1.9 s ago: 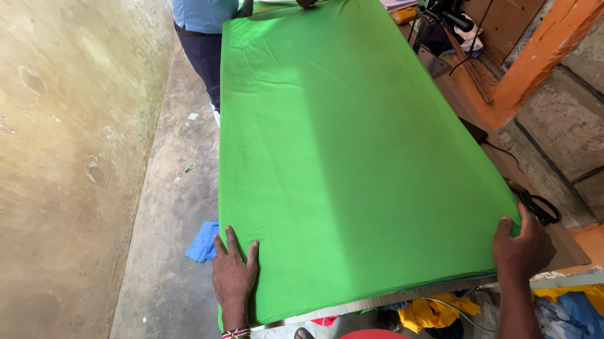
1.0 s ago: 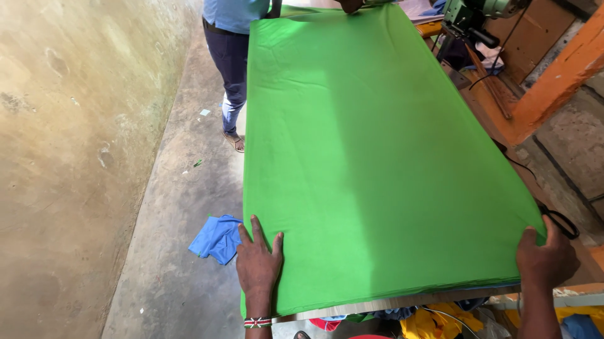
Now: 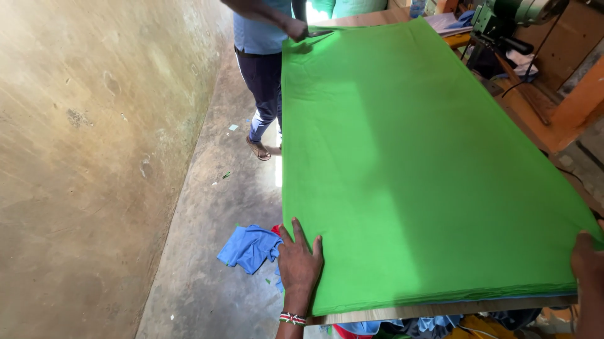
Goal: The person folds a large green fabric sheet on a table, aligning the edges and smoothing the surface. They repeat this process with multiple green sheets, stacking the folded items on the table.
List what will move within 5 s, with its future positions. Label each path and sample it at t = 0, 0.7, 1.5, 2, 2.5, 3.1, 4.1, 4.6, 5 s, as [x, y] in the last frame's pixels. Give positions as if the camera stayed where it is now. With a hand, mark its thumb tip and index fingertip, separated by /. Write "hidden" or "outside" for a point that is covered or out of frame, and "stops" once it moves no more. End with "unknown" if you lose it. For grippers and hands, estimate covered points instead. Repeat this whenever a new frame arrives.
large green fabric sheet: hidden hidden [257, 76] [257, 76] [257, 76] [257, 76] [123, 282] [130, 310] [121, 305]
left hand: [318, 237]/[293, 219] [316, 239]/[292, 221] [318, 240]/[293, 223] [317, 240]/[292, 224] [276, 308]/[277, 288] [120, 273]/[145, 264] outside outside outside

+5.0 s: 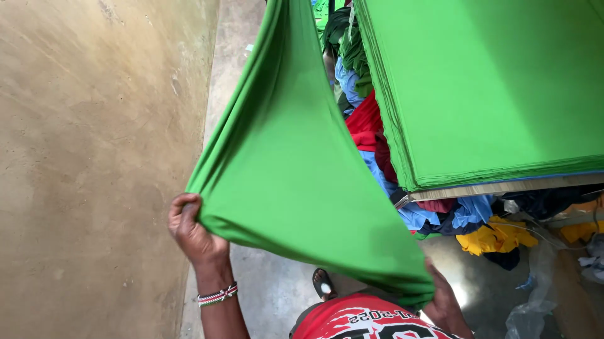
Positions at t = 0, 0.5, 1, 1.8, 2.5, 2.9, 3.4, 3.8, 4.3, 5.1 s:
large green fabric sheet: [297, 160] [301, 134] [319, 146] [331, 139] [323, 128] [374, 140] [330, 124] [346, 130] [321, 128] [327, 128]
left hand: [201, 201]/[194, 200] [237, 194]/[234, 190] [339, 195]/[339, 192] [332, 178]/[335, 181] [352, 219]/[349, 214] [247, 217]/[248, 209] [361, 208]/[357, 200] [317, 210]/[316, 207] [300, 220]/[297, 218] [282, 206]/[285, 207]
right hand: [424, 263]/[408, 256] [399, 265]/[386, 253] [363, 235]/[367, 237] [353, 231]/[365, 233] [385, 200]/[384, 205] [506, 183]/[502, 183] [376, 237]/[374, 238] [423, 207]/[418, 203] [404, 208]/[406, 208] [401, 187]/[403, 189]

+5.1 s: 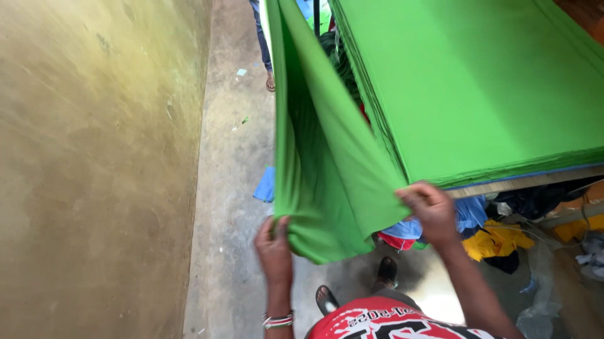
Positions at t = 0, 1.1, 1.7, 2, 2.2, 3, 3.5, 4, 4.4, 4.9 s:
large green fabric sheet: [326, 141] [319, 145] [323, 164] [320, 167] [318, 168] [318, 159] [275, 150] [204, 150] [297, 130] [308, 116]
left hand: [288, 218]/[291, 219] [348, 226]/[352, 227] [340, 228]/[344, 225] [339, 229]/[343, 224] [335, 229]/[339, 223] [321, 214]/[330, 227] [318, 173]/[314, 205] unknown
right hand: [400, 192]/[401, 194] [356, 232]/[358, 230] [355, 239]/[347, 237] [353, 240]/[347, 237] [350, 239]/[346, 240] [351, 221]/[344, 217] [324, 224]/[308, 235] [320, 268]/[310, 275] [338, 254]/[346, 254] [334, 215]/[334, 218]

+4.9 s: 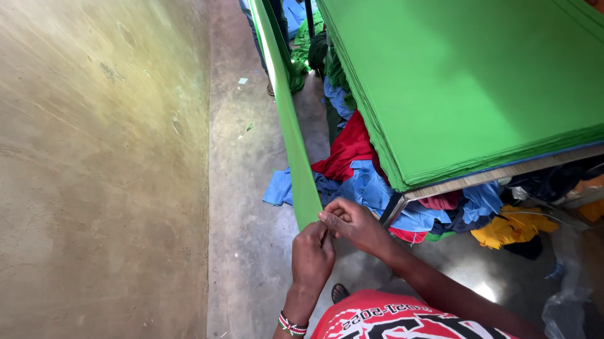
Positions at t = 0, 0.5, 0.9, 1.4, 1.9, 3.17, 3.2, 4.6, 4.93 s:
large green fabric sheet: [289, 122] [303, 128] [313, 147] [314, 142] [318, 143] [330, 138] [330, 137] [338, 138] [333, 150]
left hand: [325, 231]/[329, 239] [318, 230]/[322, 243] [310, 231]/[318, 248] [313, 235]/[321, 251] [316, 241]/[322, 256] [341, 179]/[334, 178] [344, 179]/[336, 178] [331, 217]/[330, 216] [312, 235]/[315, 237]
right hand: [322, 217]/[324, 219] [318, 222]/[320, 222] [314, 232]/[315, 224] [316, 234]/[317, 228] [321, 235]/[320, 229] [337, 200]/[339, 196] [337, 200]/[340, 196] [340, 229]/[340, 228] [336, 244]/[339, 245]

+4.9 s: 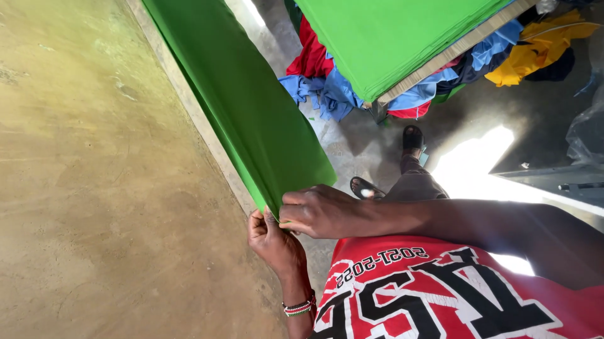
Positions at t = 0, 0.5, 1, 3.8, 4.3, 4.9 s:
large green fabric sheet: [245, 104] [255, 112] [254, 112] outside outside outside
left hand: [266, 208]/[270, 208] [275, 219]/[285, 218] [277, 223]/[280, 214] unknown
right hand: [283, 223]/[287, 221] [293, 224]/[292, 220] [289, 226]/[298, 224] outside outside outside

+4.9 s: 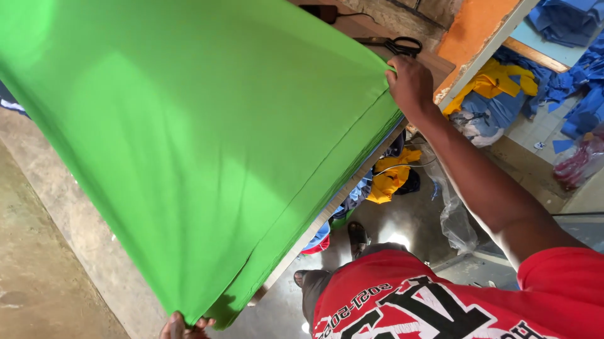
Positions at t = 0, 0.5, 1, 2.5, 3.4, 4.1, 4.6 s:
large green fabric sheet: [193, 118] [209, 126] [217, 137] [228, 163] [207, 111] [274, 32] [274, 29]
left hand: outside/[173, 325] [187, 317]/[188, 319] [199, 315]/[204, 319] [213, 322]/[217, 330] [358, 113]/[356, 114] [399, 67]/[400, 76] [408, 55]/[399, 65]
right hand: [389, 73]/[392, 65] [402, 75]/[400, 70] [407, 80]/[413, 77] [421, 93]/[428, 76] [419, 82]/[420, 81] [426, 61]/[428, 45] [425, 55]/[419, 49]

